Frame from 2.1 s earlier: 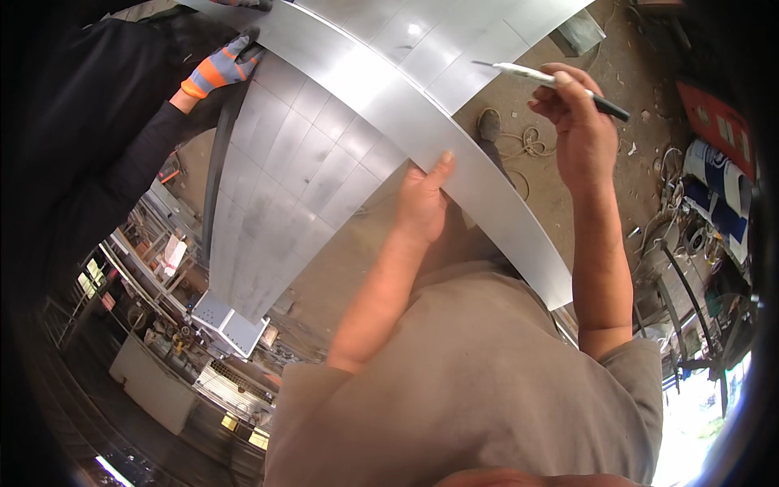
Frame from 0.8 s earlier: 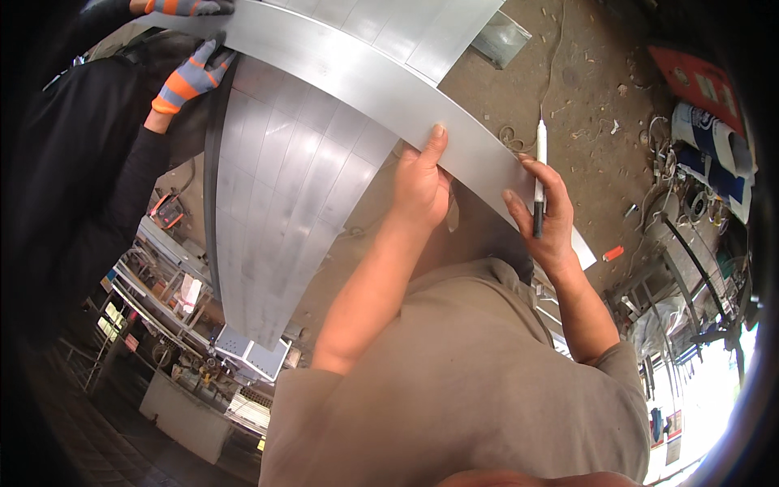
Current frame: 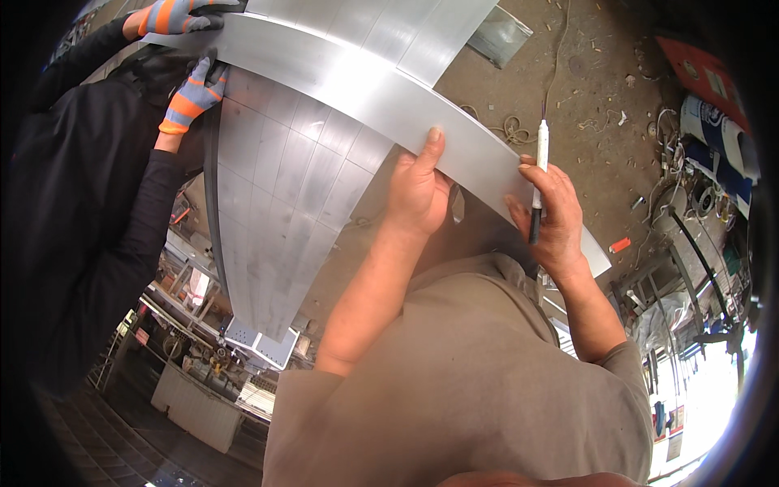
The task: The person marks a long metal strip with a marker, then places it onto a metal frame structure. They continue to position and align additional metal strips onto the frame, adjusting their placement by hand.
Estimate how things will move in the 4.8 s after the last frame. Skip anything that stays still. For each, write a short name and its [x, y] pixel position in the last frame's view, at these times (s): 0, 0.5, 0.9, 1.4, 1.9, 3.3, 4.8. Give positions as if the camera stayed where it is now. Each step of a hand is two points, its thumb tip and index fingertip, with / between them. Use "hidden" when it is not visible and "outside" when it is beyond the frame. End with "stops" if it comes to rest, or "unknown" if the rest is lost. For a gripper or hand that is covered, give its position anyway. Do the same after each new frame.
white marker pen: [542, 164] [540, 162] [537, 162] [535, 162] [473, 24] [447, 44] [582, 107]
black marker cap: [534, 226] [535, 224] [533, 224] [533, 223] [553, 48] [493, 44] [579, 167]
flat metal straightedge strip: [365, 88] [365, 86] [363, 87] [361, 86] [354, 83] [352, 78] [393, 21]
left hand: [433, 130]/[443, 121] [431, 128]/[444, 122] [429, 129]/[440, 120] [429, 130]/[437, 118] [431, 128]/[439, 117] [433, 121]/[436, 108] [474, 58]/[479, 53]
right hand: [514, 200]/[525, 167] [514, 198]/[523, 166] [513, 197]/[520, 166] [513, 198]/[518, 165] [468, 28]/[449, 15] [422, 55]/[422, 43] [547, 157]/[566, 103]

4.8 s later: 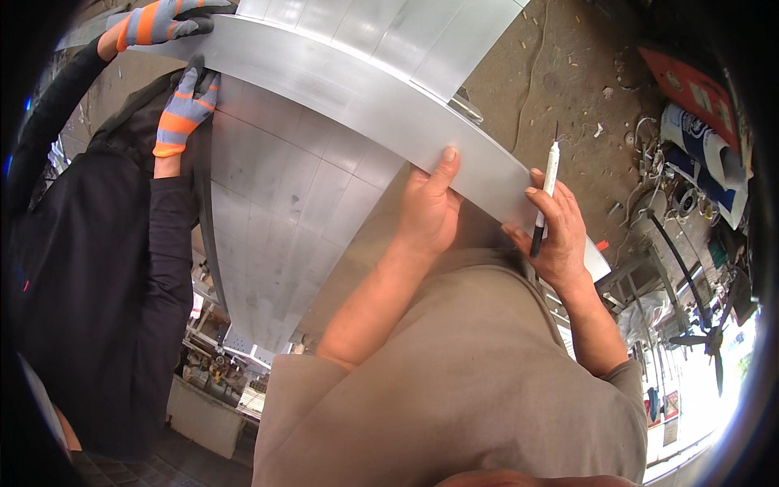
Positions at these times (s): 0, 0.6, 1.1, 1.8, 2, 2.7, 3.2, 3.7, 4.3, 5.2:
white marker pen: [548, 185] [559, 179] [358, 4] [322, 12] [402, 41] [578, 101] [603, 129] [600, 117] [600, 118] outside
black marker cap: [537, 242] [548, 246] outside [361, 6] [449, 42] [613, 160] [596, 189] [602, 178] [601, 179] outside
flat metal straightedge strip: [371, 103] [352, 97] [284, 95] [271, 95] [272, 103] [354, 79] hidden hidden outside hidden
left hand: [448, 148]/[454, 132] [448, 151]/[451, 132] [452, 153]/[449, 133] [456, 156]/[445, 131] [461, 165]/[450, 136] [459, 152]/[461, 136] [509, 88]/[510, 77] [509, 88]/[501, 74] [509, 91]/[500, 77] [519, 85]/[508, 77]
right hand: [512, 226]/[531, 189] [520, 214]/[534, 180] [331, 5]/[335, 2] [297, 20]/[306, 13] [377, 49]/[379, 41] [570, 119]/[562, 97] [569, 163]/[589, 125] [573, 158]/[588, 117] [573, 160]/[585, 121] outside

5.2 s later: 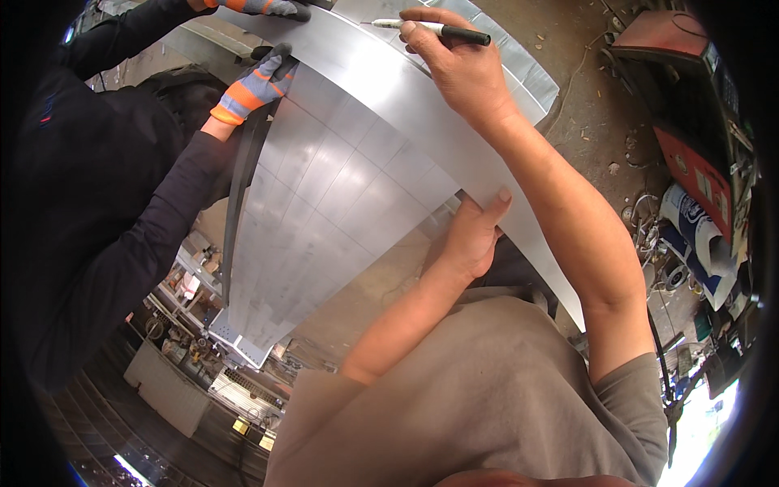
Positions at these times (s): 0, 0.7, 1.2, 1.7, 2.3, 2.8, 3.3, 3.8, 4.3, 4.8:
white marker pen: [425, 28] [461, 60] [547, 142] [606, 195] [709, 227] hidden hidden hidden hidden hidden
black marker cap: [466, 35] [501, 71] [587, 160] [609, 243] [678, 267] hidden hidden hidden hidden hidden
flat metal straightedge strip: [408, 100] [418, 105] [448, 142] [469, 151] [458, 41] hidden hidden hidden hidden hidden
left hand: [505, 186]/[503, 170] [511, 209]/[503, 175] [501, 187]/[500, 169] [502, 179]/[503, 164] [366, 33]/[390, 17] outside unknown
right hand: [406, 33]/[413, 24] [443, 64]/[442, 55] [534, 143]/[528, 128] [583, 214]/[595, 182] [671, 232]/[707, 222] unknown

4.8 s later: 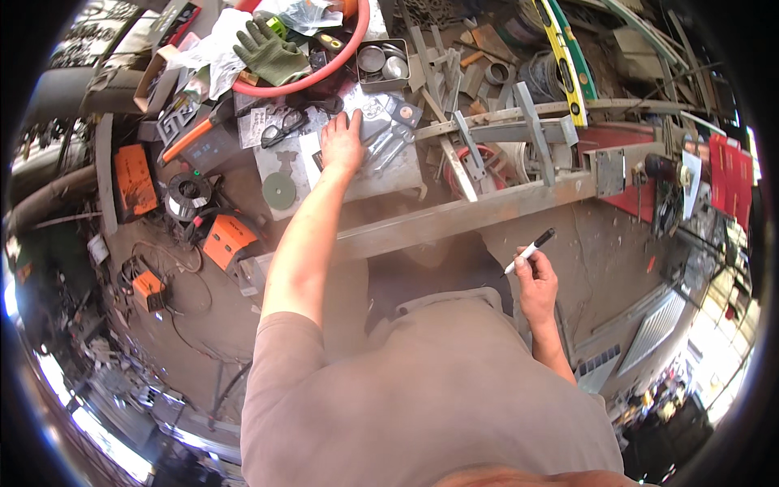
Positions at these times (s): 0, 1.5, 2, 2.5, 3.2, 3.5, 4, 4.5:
white marker pen: [527, 252] [561, 269] [545, 294] [503, 325] [576, 356] [583, 375] [603, 385] [649, 381]
black marker cap: [544, 237] [582, 256] [568, 287] [519, 322] [585, 342] [591, 365] [622, 365] [650, 351]
smartphone: [363, 127] [457, 256] [352, 143] [356, 123] [356, 123] [356, 123] hidden hidden
left hand: [362, 149]/[355, 108] [397, 282]/[464, 199] [369, 168]/[323, 132] [367, 138]/[332, 107] [579, 333]/[582, 320] [604, 359]/[600, 354] [630, 357]/[627, 361] [656, 344]/[652, 347]
right hand: [517, 260]/[518, 251] [551, 277]/[550, 263] [537, 295]/[538, 286] [492, 326]/[500, 321] [569, 364]/[574, 356] [571, 382]/[577, 379] [604, 386]/[605, 381] [649, 381]/[650, 382]

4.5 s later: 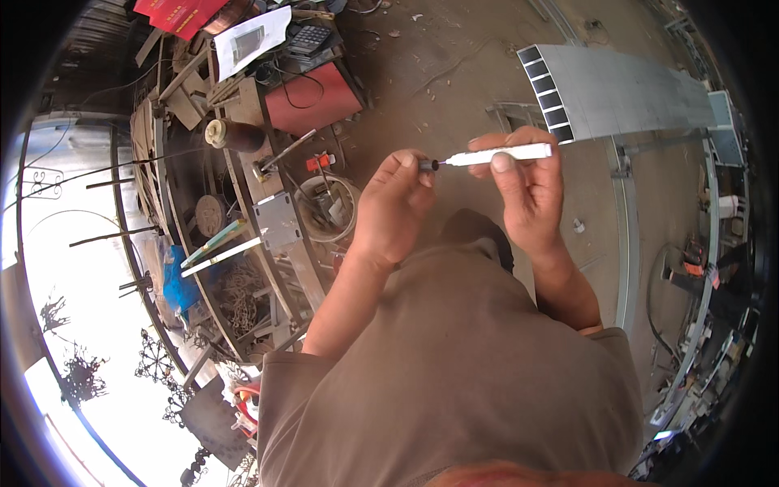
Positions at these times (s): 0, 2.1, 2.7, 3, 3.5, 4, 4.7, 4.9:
bundle of long rectangular aluminium tubes: [672, 107] [672, 107] [672, 107] [617, 89] [628, 88] [628, 77] stops
left hand: [407, 158]/[421, 159] [306, 86]/[303, 95] [452, 48]/[448, 52] [538, 58]/[526, 48] [554, 61]/[553, 80] [561, 57]/[555, 81] [564, 50]/[558, 72] [561, 50]/[553, 70]
right hand: [498, 158]/[506, 141] [477, 76]/[481, 82] [560, 113]/[568, 126] [563, 121]/[570, 141] [548, 90]/[566, 105] [538, 66]/[554, 88] [531, 74]/[548, 99] [539, 74]/[556, 97]

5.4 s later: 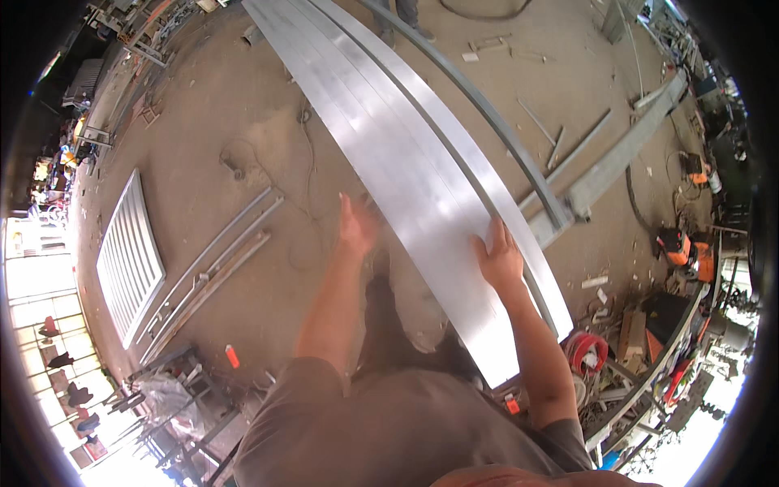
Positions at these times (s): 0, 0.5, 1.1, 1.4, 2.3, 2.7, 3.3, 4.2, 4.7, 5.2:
bundle of long rectangular aluminium tubes: [371, 140] [349, 106] [310, 140] [247, 206] [146, 374] [148, 385] [156, 388] [170, 387] [177, 383] [183, 377]
left hand: [341, 195]/[371, 198] [345, 150]/[372, 144] [304, 178]/[347, 158] [239, 251]/[270, 214] [156, 402]/[149, 380] [154, 405]/[149, 390] [159, 405]/[154, 394] [165, 404]/[166, 395] [169, 402]/[173, 397] [178, 394]/[186, 391]
right hand: [474, 239]/[498, 217] [435, 178]/[467, 164] [427, 195]/[461, 170] [360, 226]/[388, 183] [150, 361]/[145, 333] [142, 369]/[140, 347] [147, 377]/[146, 363] [156, 378]/[153, 368] [166, 371]/[160, 366] [183, 361]/[181, 351]

